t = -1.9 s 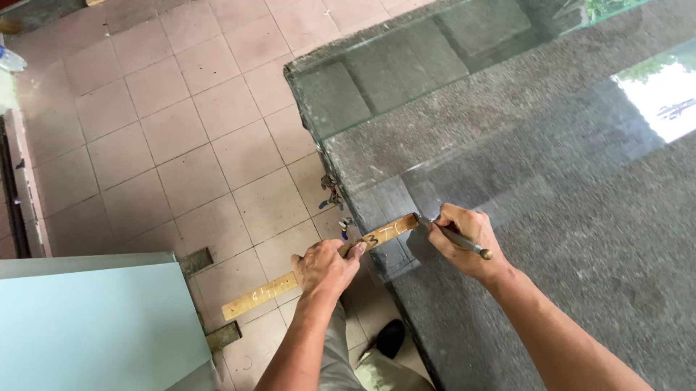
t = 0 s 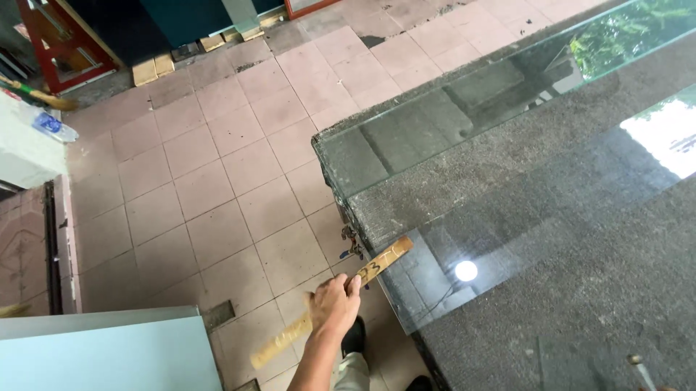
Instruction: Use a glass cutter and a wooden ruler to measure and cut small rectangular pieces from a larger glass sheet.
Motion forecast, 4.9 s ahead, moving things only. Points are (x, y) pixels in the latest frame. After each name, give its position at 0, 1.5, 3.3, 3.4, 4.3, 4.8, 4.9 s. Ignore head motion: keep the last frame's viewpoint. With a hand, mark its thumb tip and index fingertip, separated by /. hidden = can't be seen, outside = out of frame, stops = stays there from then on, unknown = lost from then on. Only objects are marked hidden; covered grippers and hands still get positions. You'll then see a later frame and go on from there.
wooden ruler: (332, 302) (338, 282) hidden (311, 325) (347, 295) (377, 263) (380, 261)
glass cutter: (645, 376) (455, 246) hidden hidden (654, 361) (527, 355) (523, 355)
long clear glass sheet: (565, 201) (565, 201) (565, 201) (565, 201) (596, 186) (587, 184) (587, 183)
small rectangular glass piece: hidden hidden hidden (399, 355) (579, 380) stops
left hand: (358, 277)/(350, 288) (373, 263)/(359, 282) unknown
right hand: (632, 375)/(626, 376) (434, 239)/(445, 242) unknown

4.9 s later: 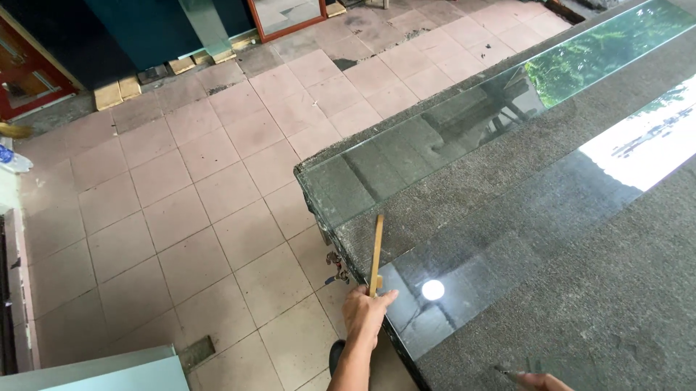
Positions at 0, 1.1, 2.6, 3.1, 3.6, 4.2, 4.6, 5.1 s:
wooden ruler: (373, 291) (326, 322) outside (368, 336) (287, 368) (322, 345) (325, 318) (325, 317)
glass cutter: (518, 377) (450, 277) (497, 363) outside outside outside (494, 292) (448, 271)
long clear glass sheet: (560, 204) (548, 221) (548, 221) (575, 214) (547, 217) stops
left hand: (395, 291)/(379, 292) (362, 298)/(348, 314) (401, 371)/(386, 390) (387, 316)/(377, 322) (310, 377)/(311, 358) (356, 314)/(345, 329) (358, 292)/(347, 309) (359, 292)/(349, 305)
right hand: (531, 358)/(524, 362) (428, 274)/(432, 274) (468, 348)/(484, 355) unknown

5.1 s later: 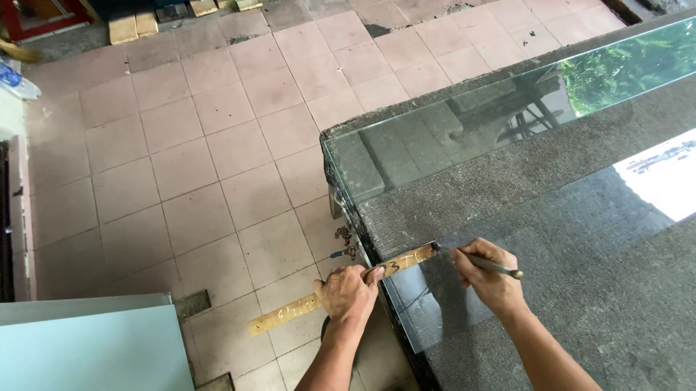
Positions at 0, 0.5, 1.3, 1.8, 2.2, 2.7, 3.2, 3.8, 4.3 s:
wooden ruler: (343, 289) (342, 290) (366, 358) (384, 327) (333, 319) (432, 359) (385, 308) (377, 288) (332, 304)
glass cutter: (480, 261) (473, 264) (511, 335) outside outside outside outside (577, 360) (526, 311)
long clear glass sheet: (571, 223) (571, 223) (571, 223) (603, 229) (595, 235) (595, 235) (593, 230) (589, 230) (558, 235)
small rectangular glass piece: hidden hidden hidden hidden hidden (484, 368) outside hidden hidden
left hand: (381, 269)/(367, 280) (381, 270)/(366, 282) (406, 334)/(392, 347) (410, 303)/(391, 309) (351, 314)/(347, 317) (449, 371)/(434, 359) (404, 286)/(388, 290) (401, 285)/(390, 289) (366, 289)/(354, 296)
right hand: (456, 252)/(459, 259) (449, 254)/(459, 264) (484, 323)/(496, 326) outside outside outside outside (543, 341)/(535, 338) (498, 297)/(492, 301)

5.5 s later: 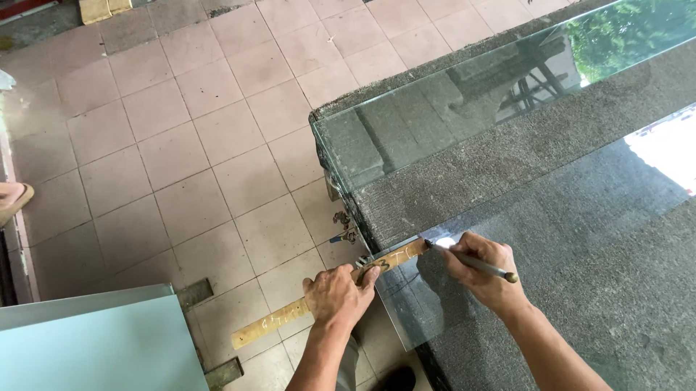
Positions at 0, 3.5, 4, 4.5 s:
wooden ruler: (331, 292) (392, 279) (352, 302) (338, 293)
glass cutter: (473, 261) hidden hidden (490, 264)
long clear glass sheet: (565, 217) (618, 247) (592, 240) (592, 240)
left hand: (377, 271)/(356, 288) (414, 283)/(390, 278) (384, 286)/(368, 294) (378, 271)/(364, 285)

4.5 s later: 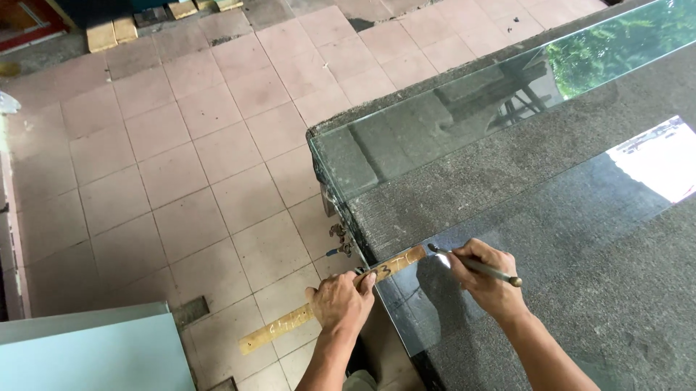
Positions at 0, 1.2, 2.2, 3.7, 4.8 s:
wooden ruler: (333, 299) (350, 340) (320, 315) (344, 297) (334, 296)
glass cutter: (476, 265) (488, 308) (476, 368) (478, 257) (481, 266)
left hand: (372, 276)/(358, 290) (389, 316)/(376, 330) (337, 311)/(333, 315) (367, 289)/(353, 301) (370, 274)/(355, 289)
right hand: (449, 257)/(456, 262) (462, 300)/(476, 302) (456, 361)/(456, 360) (496, 265)/(493, 231) (457, 257)/(458, 257)

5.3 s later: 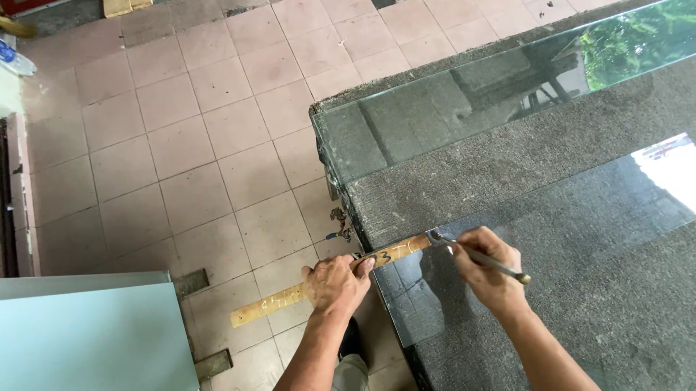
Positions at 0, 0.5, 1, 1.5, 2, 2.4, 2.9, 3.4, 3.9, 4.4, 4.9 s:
wooden ruler: (331, 279) (332, 282) (341, 303) (359, 370) (362, 294) (317, 318) (392, 302) (378, 304) (341, 304) (328, 289) (329, 293)
glass cutter: (484, 258) (472, 256) (484, 282) (516, 362) (570, 385) outside outside (564, 369) (548, 340) (475, 267) (464, 270)
long clear glass sheet: (555, 234) (555, 234) (555, 234) (555, 234) (523, 240) (525, 227) (542, 232) (519, 248) (532, 253) stops
small rectangular glass piece: hidden hidden hidden hidden hidden (397, 359) outside outside hidden hidden hidden
left hand: (370, 260)/(354, 272) (372, 262)/(354, 279) (380, 284)/(367, 292) (404, 351)/(379, 339) (382, 291)/(375, 294) (331, 349)/(331, 347) (409, 291)/(393, 287) (406, 290)/(392, 298) (361, 287)/(353, 304) (368, 268)/(353, 284) (372, 271)/(355, 282)
right hand: (455, 245)/(460, 248) (446, 245)/(457, 251) (457, 272)/(470, 273) (486, 344)/(498, 344) unknown

